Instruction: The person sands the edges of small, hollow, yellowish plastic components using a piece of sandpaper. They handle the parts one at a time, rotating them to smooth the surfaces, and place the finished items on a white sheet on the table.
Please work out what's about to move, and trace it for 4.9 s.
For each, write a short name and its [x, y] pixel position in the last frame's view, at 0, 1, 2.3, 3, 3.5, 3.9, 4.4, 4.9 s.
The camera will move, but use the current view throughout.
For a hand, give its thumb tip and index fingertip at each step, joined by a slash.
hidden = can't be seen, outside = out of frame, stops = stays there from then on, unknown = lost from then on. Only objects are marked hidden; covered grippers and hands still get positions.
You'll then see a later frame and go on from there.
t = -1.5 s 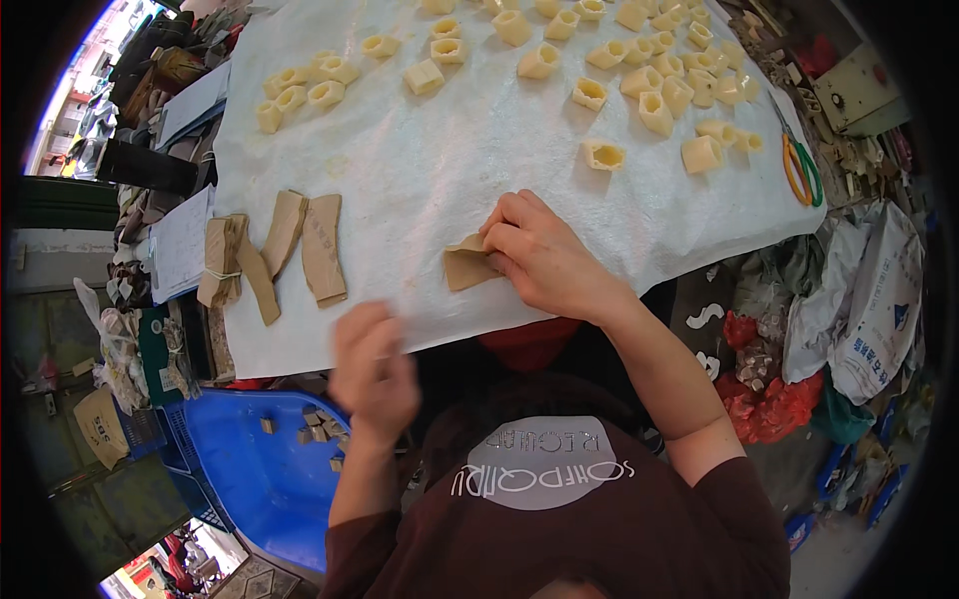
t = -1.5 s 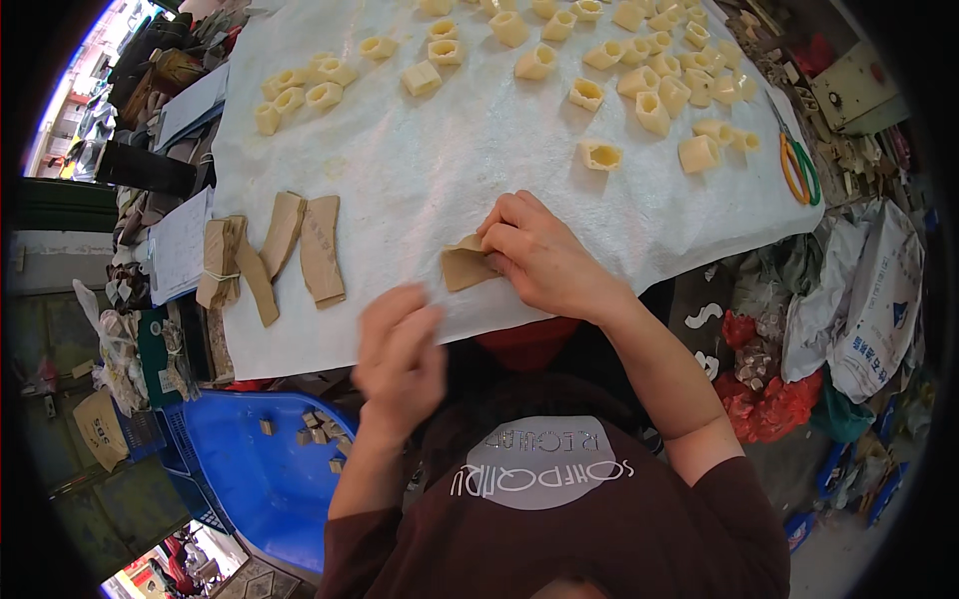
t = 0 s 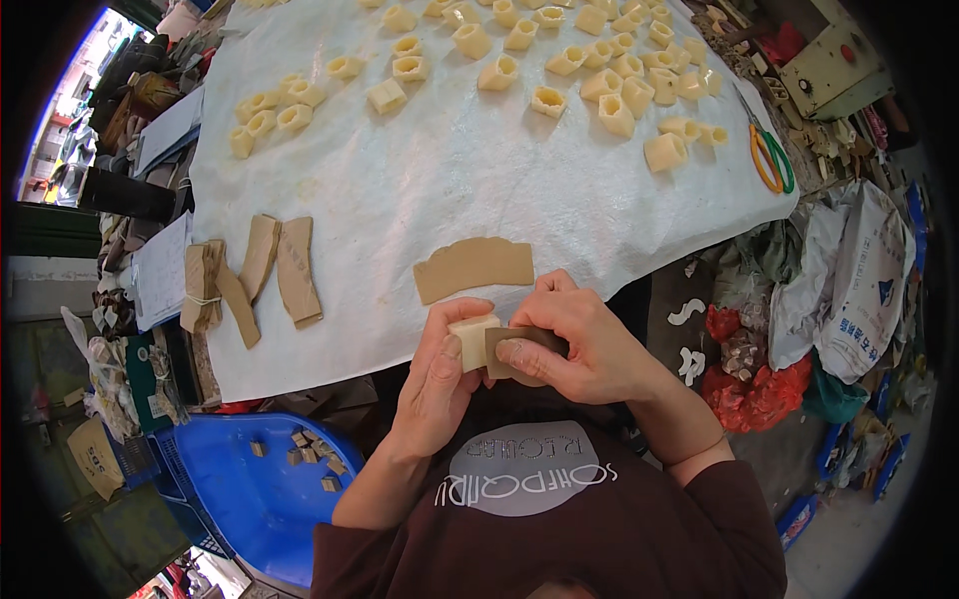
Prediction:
hollow yellowish plastic cap: [475, 341] [479, 342] [495, 351] [479, 334] [473, 307] [492, 335] [493, 361] [509, 346]
curved brown strip: [523, 350] [537, 347] [532, 346] [523, 335] [533, 298] [568, 302] [560, 314] [569, 311]
left hand: [449, 341]/[483, 310] [455, 335]/[485, 308] [493, 349]/[508, 322] [451, 320]/[500, 302] [494, 323]/[454, 265] [504, 355]/[485, 306] [511, 389]/[502, 336] [541, 395]/[502, 292]
right hand: [512, 358]/[521, 349] [526, 354]/[539, 348] [527, 346]/[521, 327] [520, 368]/[491, 304] [501, 414]/[509, 386] [549, 344]/[536, 311] [542, 335]/[542, 327] [549, 348]/[538, 336]

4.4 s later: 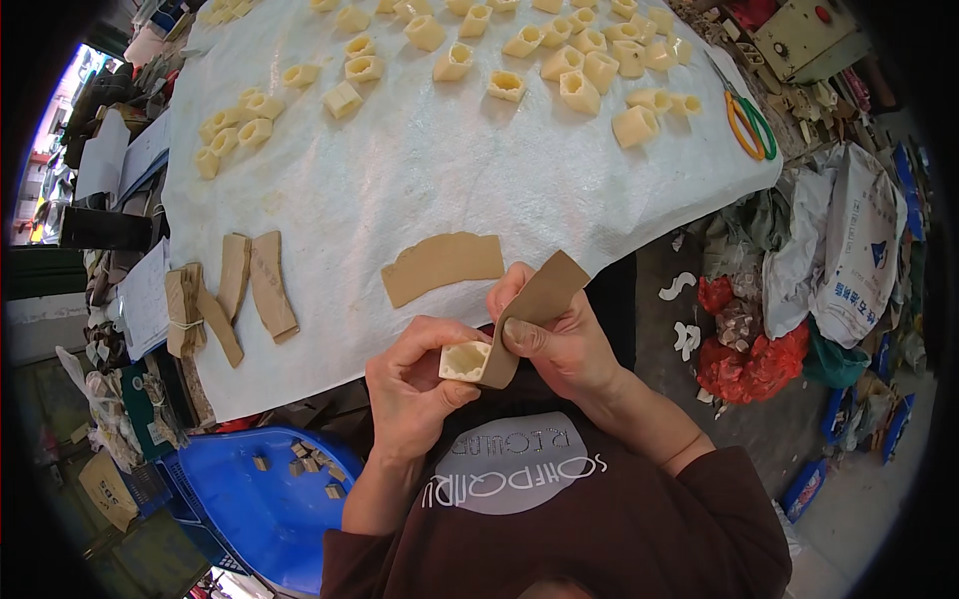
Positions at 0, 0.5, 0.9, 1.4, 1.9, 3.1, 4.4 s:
hollow yellowish plastic cap: [466, 361] [480, 344] [482, 353] [466, 320] [479, 351] [471, 343] [494, 350]
curved brown strip: [527, 308] [537, 304] [527, 316] [503, 309] [510, 337] [474, 334] [494, 352]
left hand: [482, 390]/[473, 335] [514, 394]/[467, 290] [511, 385]/[473, 322] [503, 343]/[452, 295] [503, 376]/[476, 326] [480, 355]/[464, 302] [520, 364]/[482, 334]
right hand: [511, 332]/[512, 322] [520, 344]/[509, 331] [512, 337]/[518, 322] [503, 320]/[514, 304] [508, 334]/[517, 324] [489, 361]/[511, 337] [530, 343]/[495, 292]

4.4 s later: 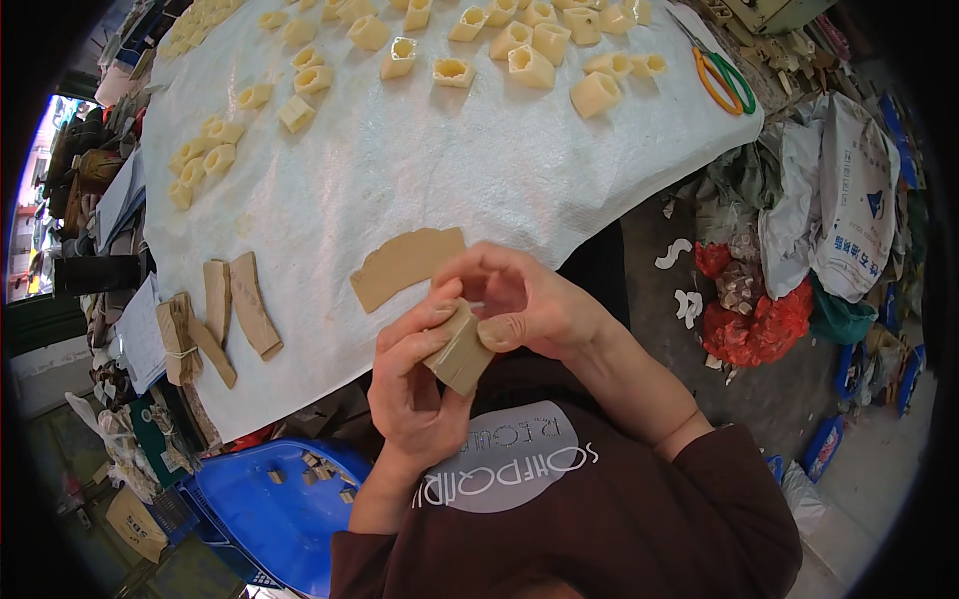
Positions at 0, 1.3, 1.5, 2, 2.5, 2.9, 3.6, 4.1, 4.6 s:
hollow yellowish plastic cap: [458, 349] [450, 321] [451, 322] [448, 317] [429, 306] [448, 324] [446, 324] [443, 323] [431, 318]
curved brown strip: [458, 350] [450, 323] [451, 323] [448, 318] [429, 308] [448, 322] [444, 328] [440, 326] [431, 319]
left hand: [490, 359]/[442, 334] [477, 312]/[432, 316] [476, 315]/[431, 320] [474, 310]/[428, 313] [463, 306]/[403, 299] [480, 322]/[425, 318] [484, 328]/[417, 310] [472, 355]/[415, 291] [431, 364]/[426, 262]
right hand: [490, 339]/[455, 288] [471, 301]/[447, 296] [471, 300]/[444, 298] [461, 323]/[439, 288] [450, 357]/[433, 276] [462, 333]/[440, 289] [483, 293]/[456, 270] [474, 331]/[444, 279] [501, 313]/[435, 270]

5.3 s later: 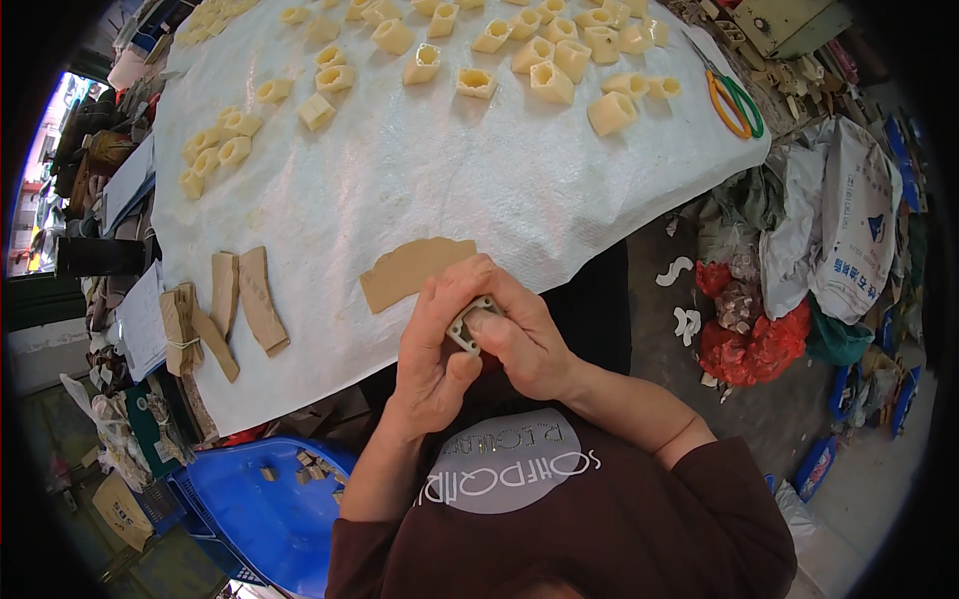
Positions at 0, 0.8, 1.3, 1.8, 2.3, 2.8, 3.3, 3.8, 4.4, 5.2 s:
hollow yellowish plastic cap: [474, 325] [450, 332] [456, 333] [462, 332] [452, 332] [463, 335] [439, 303] [453, 280] [456, 300] [474, 340]
curved brown strip: [470, 328] [450, 334] [458, 335] [465, 335] [453, 337] [463, 339] [440, 306] [457, 286] [456, 300] [474, 344]
left hand: [478, 366]/[473, 267] [460, 347]/[475, 307] [440, 327]/[469, 298] [441, 320]/[463, 279] [405, 306]/[458, 268] [415, 301]/[462, 264] [369, 296]/[424, 248] [461, 308]/[433, 242] [412, 303]/[455, 253] [450, 342]/[473, 296]
right hand: [473, 319]/[448, 306] [475, 329]/[450, 315] [474, 336]/[442, 305] [469, 343]/[459, 298] [466, 343]/[450, 319] [468, 345]/[449, 318] [468, 351]/[451, 279] [478, 300]/[465, 250] [490, 305]/[478, 274] [480, 286]/[462, 285]

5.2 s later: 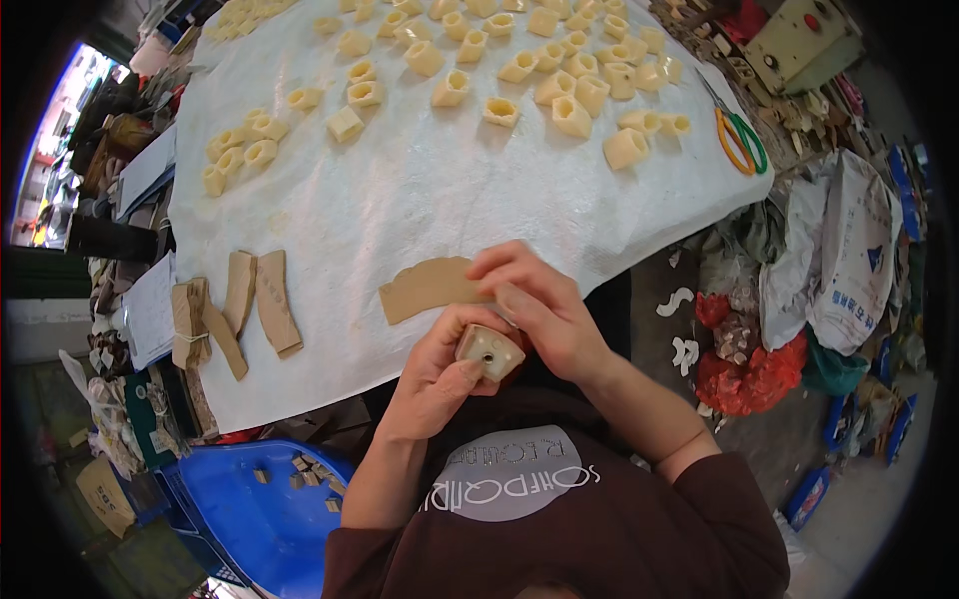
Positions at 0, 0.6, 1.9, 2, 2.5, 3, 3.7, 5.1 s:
hollow yellowish plastic cap: [489, 355] [506, 366] [461, 356] [467, 364] [486, 358] [468, 303] [511, 231] [472, 286]
curved brown strip: [489, 358] [506, 369] [461, 358] [467, 365] [487, 361] [469, 305] [511, 234] [472, 294]
left hand: [468, 355]/[490, 314] [483, 349]/[511, 333] [448, 355]/[470, 321] [455, 363]/[472, 328] [476, 360]/[494, 327] [457, 308]/[478, 280] [503, 230]/[520, 217] [462, 280]/[488, 258]
right hand: [499, 304]/[481, 302] [499, 333]/[485, 344] [476, 335]/[420, 333] [482, 347]/[427, 339] [509, 332]/[453, 333] [483, 279]/[433, 278] [530, 210]/[482, 208] [491, 256]/[446, 265]

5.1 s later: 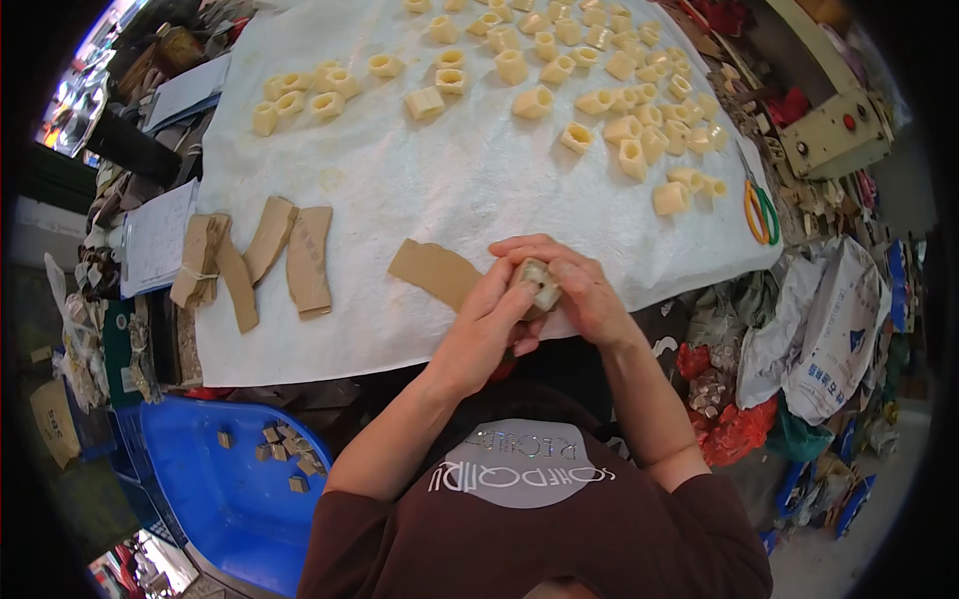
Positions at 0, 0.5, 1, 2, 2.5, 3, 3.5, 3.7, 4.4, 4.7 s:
hollow yellowish plastic cap: [533, 288] [515, 329] [504, 312] [505, 291] [487, 299] [504, 314] [417, 338] [260, 401] hidden hidden
curved brown strip: [532, 295] [515, 332] [504, 316] [508, 305] [492, 311] [506, 324] [413, 345] [262, 406] hidden hidden
curved brown strip: [441, 273] [441, 273] [441, 273] [441, 273] [441, 273] [441, 273] [441, 273] [441, 273] [468, 268] [469, 268]
left hand: [529, 280]/[550, 266] [481, 306]/[515, 304] [471, 292]/[500, 270] [471, 289]/[511, 264] [465, 284]/[503, 276] [481, 299]/[516, 298] [416, 355]/[403, 329] [272, 405]/[257, 399] [252, 366]/[231, 347] [459, 330]/[472, 310]
right hand: [560, 264]/[511, 263] [532, 317]/[488, 302] [529, 304]/[488, 280] [536, 290]/[499, 254] [519, 320]/[503, 268] [525, 337]/[516, 301] [505, 307]/[498, 281] [476, 311]/[461, 273] [500, 277]/[496, 272] [498, 275]/[492, 266]

